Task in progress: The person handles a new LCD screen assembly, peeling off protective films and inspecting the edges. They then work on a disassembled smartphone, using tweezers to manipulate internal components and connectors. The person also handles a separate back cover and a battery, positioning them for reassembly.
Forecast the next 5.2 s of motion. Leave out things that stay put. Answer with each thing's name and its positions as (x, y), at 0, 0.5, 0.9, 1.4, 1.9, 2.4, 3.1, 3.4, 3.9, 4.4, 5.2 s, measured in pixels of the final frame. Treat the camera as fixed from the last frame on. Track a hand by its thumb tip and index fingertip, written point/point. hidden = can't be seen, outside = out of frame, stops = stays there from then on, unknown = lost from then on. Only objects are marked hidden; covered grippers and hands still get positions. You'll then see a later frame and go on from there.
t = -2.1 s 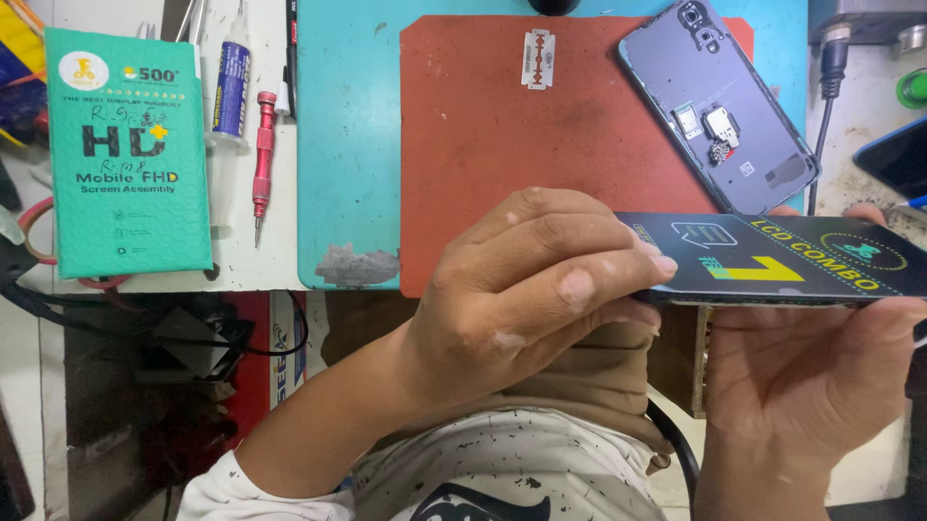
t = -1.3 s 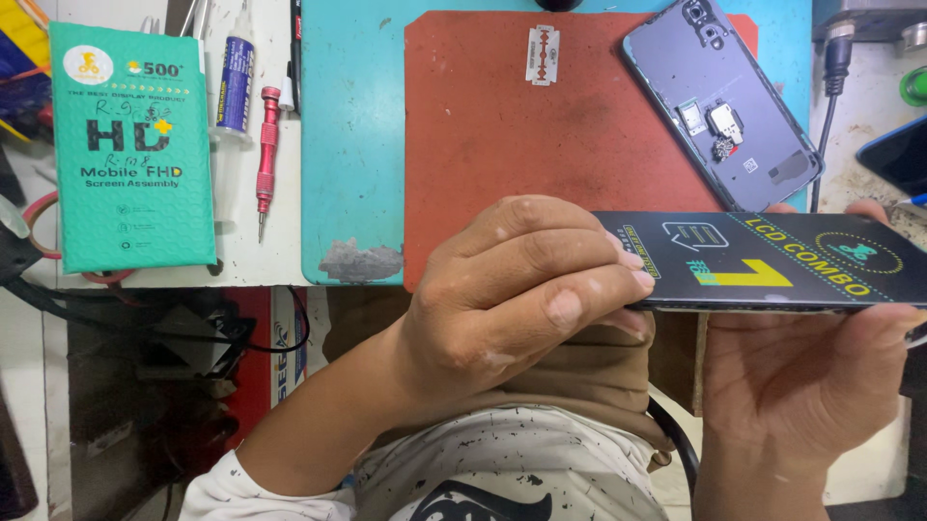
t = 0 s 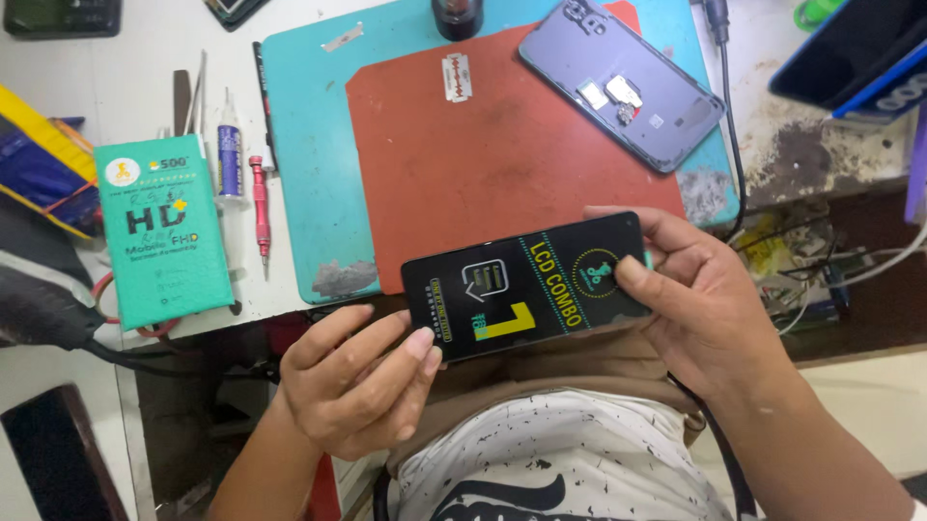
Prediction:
opened smartphone with black screen: (527, 287) (532, 288) (542, 239) (580, 78) (588, 79) (589, 85) (607, 112) (617, 124) (629, 126) (631, 115) (604, 112)
protective film printed LCD COMBO: (527, 287) (532, 291) (542, 242) (580, 82) (588, 80) (589, 88) (607, 113) (617, 125) (629, 126) (632, 121) (603, 118)
left hand: (435, 348)/(421, 372) (435, 325)/(421, 344) (448, 271)/(451, 237) (479, 125)/(478, 104) (494, 121)/(490, 106) (497, 129)/(491, 115) (499, 143)/(503, 128) (507, 143)/(511, 132) (507, 149)/(511, 127) (502, 141)/(501, 120) (507, 151)/(502, 125)
right hand: (625, 267)/(599, 216) (620, 288)/(615, 243) (630, 238)/(627, 188) (693, 43)/(674, 36) (687, 43)/(671, 32) (693, 49)/(674, 51) (705, 78)/(694, 87) (718, 91)/(701, 100) (737, 116)/(719, 114) (749, 131)/(737, 120) (706, 87)/(697, 83)

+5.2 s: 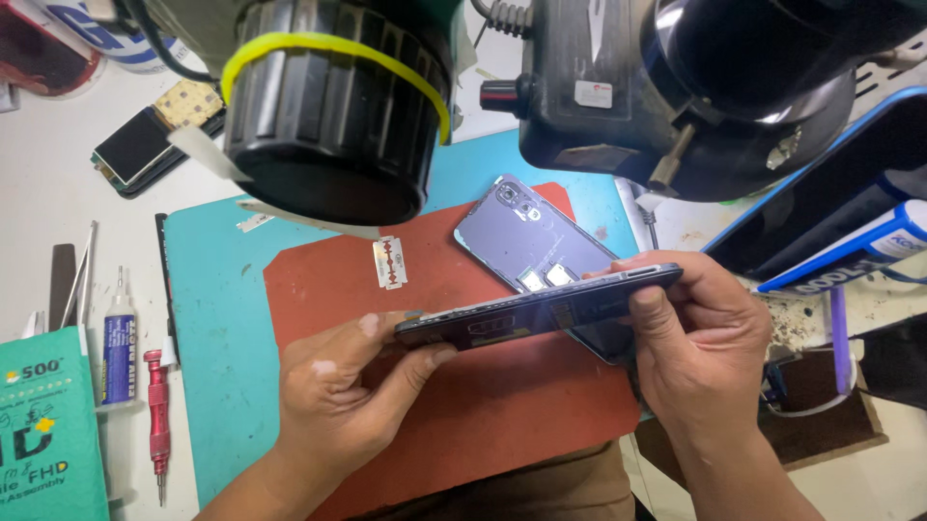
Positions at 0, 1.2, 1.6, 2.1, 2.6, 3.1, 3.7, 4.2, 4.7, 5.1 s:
opened smartphone with black screen: (539, 307) (488, 402) (426, 421) (448, 408) (450, 433) (442, 478) (455, 480) (437, 477) (395, 502) (381, 469)
protective film printed LCD COMBO: (539, 314) (489, 373) (426, 384) (448, 379) (456, 407) (452, 447) (460, 466) (433, 490) (415, 514) outside
left hand: (437, 347)/(429, 322) (417, 451)/(421, 356) (418, 431)/(419, 358) (446, 419)/(434, 364) (442, 463)/(433, 411) (443, 486)/(434, 448) (441, 488)/(442, 434) (425, 492)/(413, 438) (328, 497)/(365, 472) (309, 478)/(341, 458)
right hand: (640, 286)/(629, 275) (527, 319)/(511, 293) (497, 363)/(464, 267) (538, 450)/(519, 385) (492, 446)/(497, 433) (462, 470)/(457, 394) (422, 409)/(406, 428) (432, 496)/(417, 515) outside outside

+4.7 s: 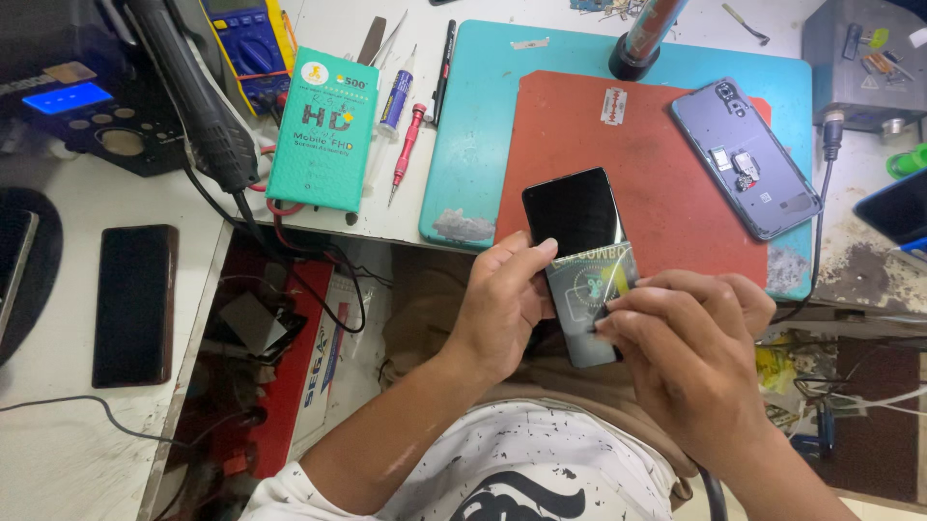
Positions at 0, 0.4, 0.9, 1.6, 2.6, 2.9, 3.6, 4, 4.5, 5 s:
opened smartphone with black screen: (584, 266) (582, 243) (579, 239) (595, 254) (642, 298) (645, 303) (588, 305) (564, 317) (579, 330) (599, 316)
protective film printed LCD COMBO: (591, 282) (606, 334) (669, 456) (799, 433) hidden hidden hidden hidden hidden hidden
left hand: (545, 241)/(568, 242) (535, 227)/(557, 227) (557, 227)/(566, 213) (568, 243)/(584, 212) (629, 322)/(644, 272) (641, 326)/(642, 274) (575, 354)/(595, 222) (529, 366)/(572, 195) (510, 334)/(599, 249) (526, 287)/(591, 232)
right hand: (600, 330)/(612, 318) (613, 427)/(633, 423) outside (842, 489)/(870, 495) (725, 336)/(628, 305) (714, 365)/(644, 319) (626, 444)/(715, 323) (791, 433)/(862, 383) (666, 424)/(692, 404) (657, 407)/(683, 391)

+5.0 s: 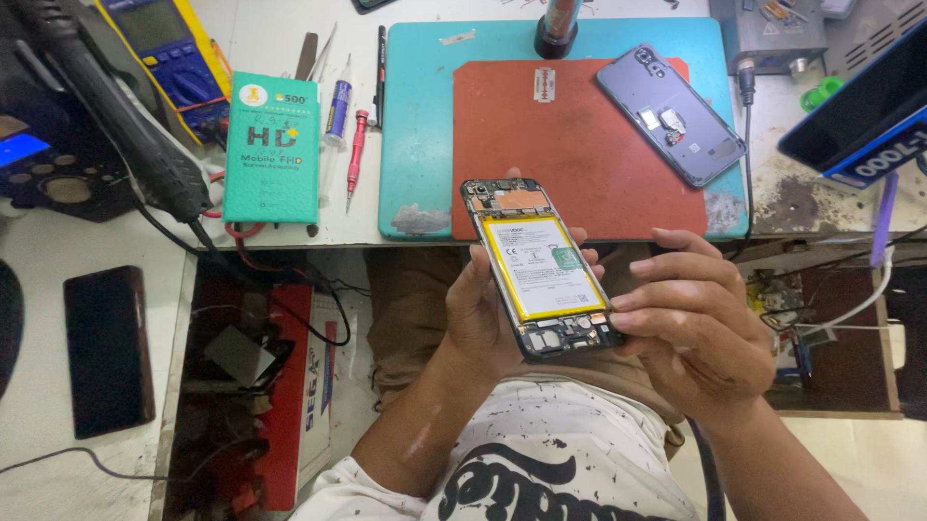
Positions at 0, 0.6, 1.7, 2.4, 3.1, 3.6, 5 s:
opened smartphone with black screen: (540, 266) (555, 265) (563, 273) (569, 284) (574, 286) (578, 321) (584, 286)
left hand: (467, 252)/(527, 192) (481, 236)/(579, 228) (490, 242)/(589, 238) (498, 251)/(600, 249) (504, 251)/(593, 244) (545, 340)/(557, 192) (593, 349)/(533, 190)
right hand: (602, 338)/(624, 318) (609, 352)/(627, 313) (605, 347)/(625, 326) (611, 379)/(634, 342) (617, 375)/(641, 342) (636, 355)/(660, 251) (612, 398)/(638, 301)

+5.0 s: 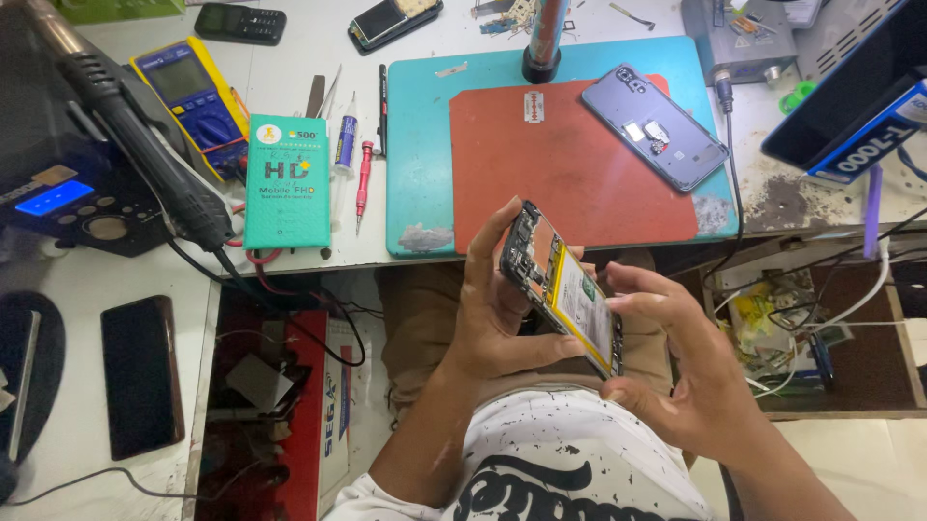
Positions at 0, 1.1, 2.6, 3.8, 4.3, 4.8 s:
opened smartphone with black screen: (565, 291) (600, 277) (540, 301) (541, 317) (531, 311) (540, 301)
left hand: (578, 349)/(514, 205) (503, 263)/(501, 189) (528, 281)/(529, 256) (523, 307)/(521, 276) (519, 294)/(514, 271) (531, 286)/(528, 264)
right hand: (597, 394)/(617, 302) (687, 316)/(577, 302) (586, 286)/(544, 280) (574, 315)/(547, 282) (565, 300)/(541, 273) (577, 290)/(555, 264)

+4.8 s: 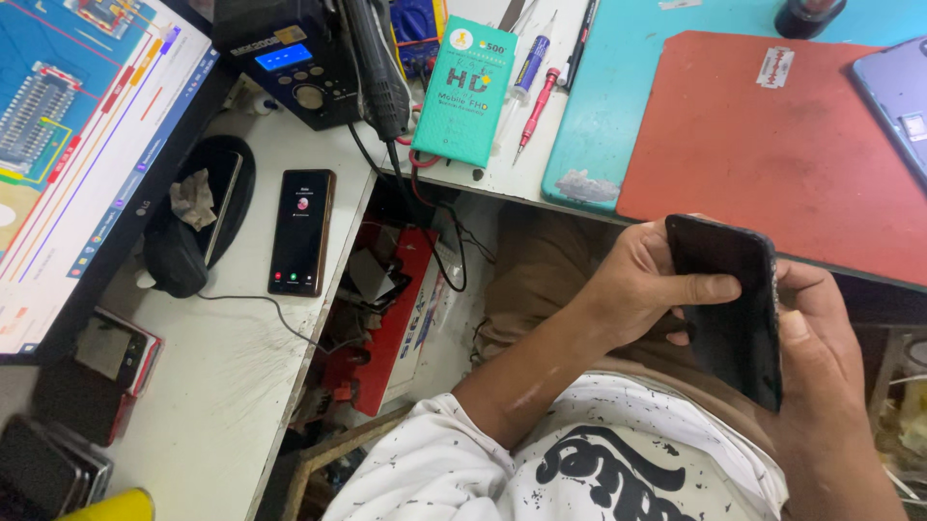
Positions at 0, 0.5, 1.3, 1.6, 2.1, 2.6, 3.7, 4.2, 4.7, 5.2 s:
opened smartphone with black screen: (727, 310) (725, 318) (728, 326) stops
left hand: (727, 290)/(731, 264) (719, 299)/(725, 262) (722, 304)/(728, 267) (724, 306)/(727, 267) (722, 306)/(728, 268) (725, 308)/(728, 269) stops
right hand: (787, 316)/(759, 276) (780, 327)/(752, 283) (785, 337)/(759, 287) (785, 338)/(759, 287) (783, 339)/(759, 291) (786, 341)/(761, 294) (785, 346)/(763, 300) stops

